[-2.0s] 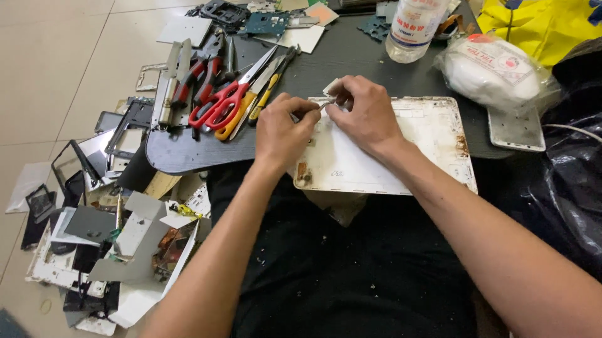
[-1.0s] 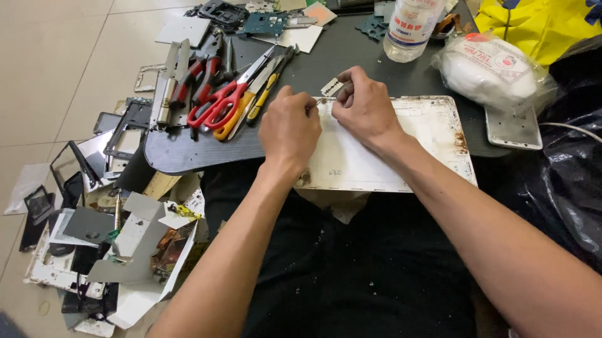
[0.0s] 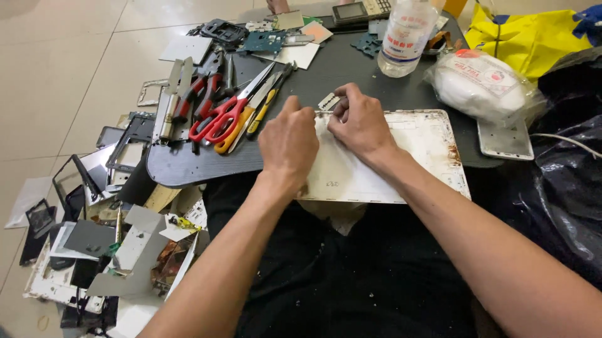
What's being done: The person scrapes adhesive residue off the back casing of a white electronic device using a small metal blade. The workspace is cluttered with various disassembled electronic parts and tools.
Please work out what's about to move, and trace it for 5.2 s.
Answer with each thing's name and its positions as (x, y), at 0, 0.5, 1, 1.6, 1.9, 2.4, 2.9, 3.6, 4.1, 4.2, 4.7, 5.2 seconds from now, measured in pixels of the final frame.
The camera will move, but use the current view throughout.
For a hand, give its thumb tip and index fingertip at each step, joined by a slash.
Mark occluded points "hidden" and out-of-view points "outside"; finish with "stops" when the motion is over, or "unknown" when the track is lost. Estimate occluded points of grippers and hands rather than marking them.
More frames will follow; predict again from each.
metal tweezers with cotton wad: (317, 113) (314, 119) (315, 112) (318, 113) (320, 114) (308, 113) (312, 114) (309, 117) (309, 121) (302, 121) (305, 119) (308, 116)
left hand: (305, 124)/(310, 120) (317, 127)/(317, 123) (313, 125)/(314, 122) (314, 128)/(315, 123) (318, 125)/(320, 121) (300, 124)/(304, 120) (308, 123)/(310, 120) (308, 125)/(309, 120) (313, 128)/(310, 123) (310, 127)/(307, 122) (307, 127)/(308, 121) (303, 130)/(304, 125)
right hand: (335, 119)/(338, 95) (330, 118)/(330, 111) (334, 111)/(334, 110) (333, 111)/(335, 110) (334, 112)/(335, 110) (335, 111)/(335, 108) (334, 110)/(334, 108) (335, 112)/(335, 110) (329, 117)/(328, 113) (329, 118)/(328, 112) (324, 120)/(326, 108) (324, 122)/(331, 98)

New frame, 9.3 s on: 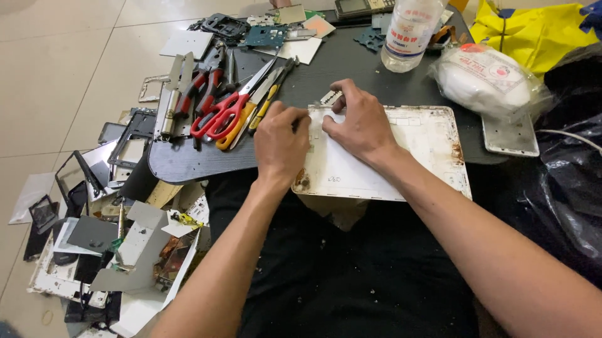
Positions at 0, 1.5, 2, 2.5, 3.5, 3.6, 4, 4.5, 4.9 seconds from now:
metal tweezers with cotton wad: (307, 112) (312, 110) (323, 107) (324, 110) (323, 110) (321, 109) (314, 103) stops
left hand: (305, 119)/(308, 116) (309, 118)/(311, 115) (322, 115)/(322, 112) (321, 119)/(322, 115) (318, 118)/(321, 116) (314, 116)/(317, 113) stops
right hand: (327, 117)/(334, 89) (342, 113)/(348, 101) (340, 116)/(356, 110) stops

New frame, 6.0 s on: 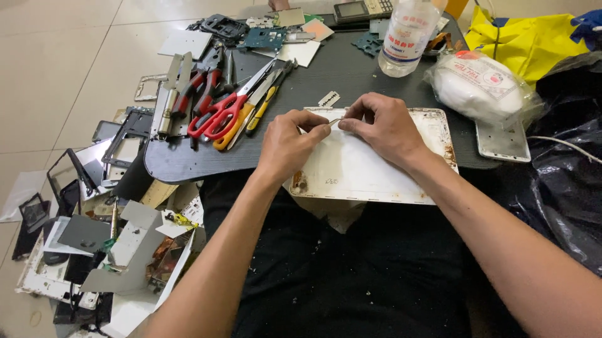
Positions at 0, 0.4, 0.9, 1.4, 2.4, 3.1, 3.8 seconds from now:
metal tweezers with cotton wad: (327, 124) (317, 115) (318, 112) (321, 115) (318, 113) (322, 110) (324, 112)
left hand: (324, 129)/(326, 123) (313, 126)/(314, 119) (309, 117)/(316, 121) (312, 122)/(317, 123) (313, 125)/(313, 122) (315, 119)/(318, 118) (316, 116)/(320, 119)
right hand: (342, 121)/(346, 119) (333, 132)/(344, 115) (332, 132)/(344, 117) (333, 132)/(341, 117) (331, 125)/(344, 106) (332, 126)/(349, 113) (331, 125)/(349, 113)

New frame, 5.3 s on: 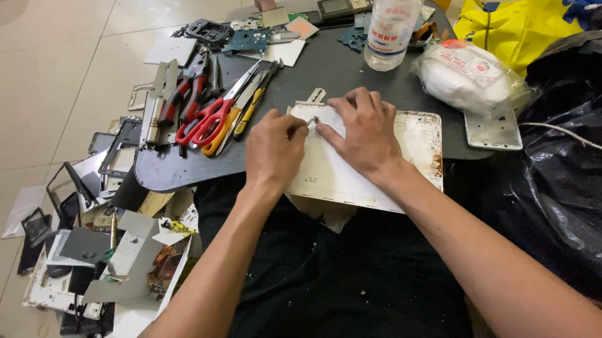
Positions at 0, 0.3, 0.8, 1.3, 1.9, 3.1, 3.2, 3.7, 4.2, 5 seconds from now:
metal tweezers with cotton wad: (306, 124) (303, 126) (303, 126) (301, 123) (301, 122) (294, 118) (293, 116) (304, 124) (306, 125) (298, 111)
left hand: (302, 131)/(304, 128) (299, 134)/(301, 130) (301, 134)/(302, 129) (297, 130)/(300, 125) (297, 128)/(299, 126) (292, 126)/(293, 124) (292, 125)/(293, 122) (300, 131)/(303, 124) (303, 133)/(304, 125) (292, 118)/(296, 118)
right hand: (318, 124)/(332, 106) (320, 124)/(321, 113) (320, 121)/(323, 120) (319, 121)/(321, 116) (318, 122)/(325, 108) (317, 122)/(325, 106) (316, 124)/(323, 108) (318, 121)/(321, 117) (322, 122)/(324, 120) (314, 128)/(325, 108)

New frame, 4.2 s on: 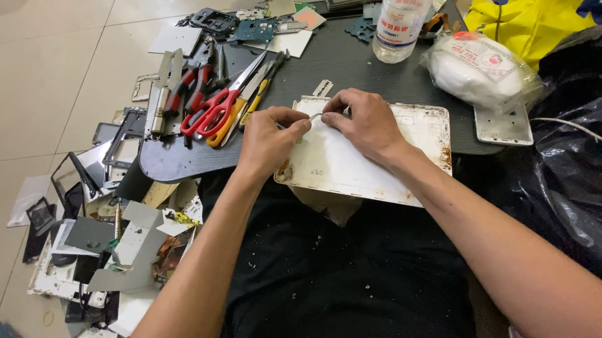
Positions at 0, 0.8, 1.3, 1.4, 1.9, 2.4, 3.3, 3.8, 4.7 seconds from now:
metal tweezers with cotton wad: (309, 118) (300, 104) (317, 105) (304, 102) (320, 106) (318, 103) (307, 101) (318, 103) (332, 117)
left hand: (306, 126)/(307, 118) (295, 111)/(299, 111) (313, 116)/(314, 112) (296, 113)/(302, 112) (312, 117)/(316, 116) (307, 114)/(313, 112) (297, 111)/(302, 109) (308, 113)/(312, 112) (325, 127)/(328, 123)
right hand: (325, 116)/(327, 113) (317, 121)/(328, 101) (318, 122)/(326, 103) (317, 124)/(327, 102) (322, 133)/(336, 85) (338, 125)/(362, 102) stops

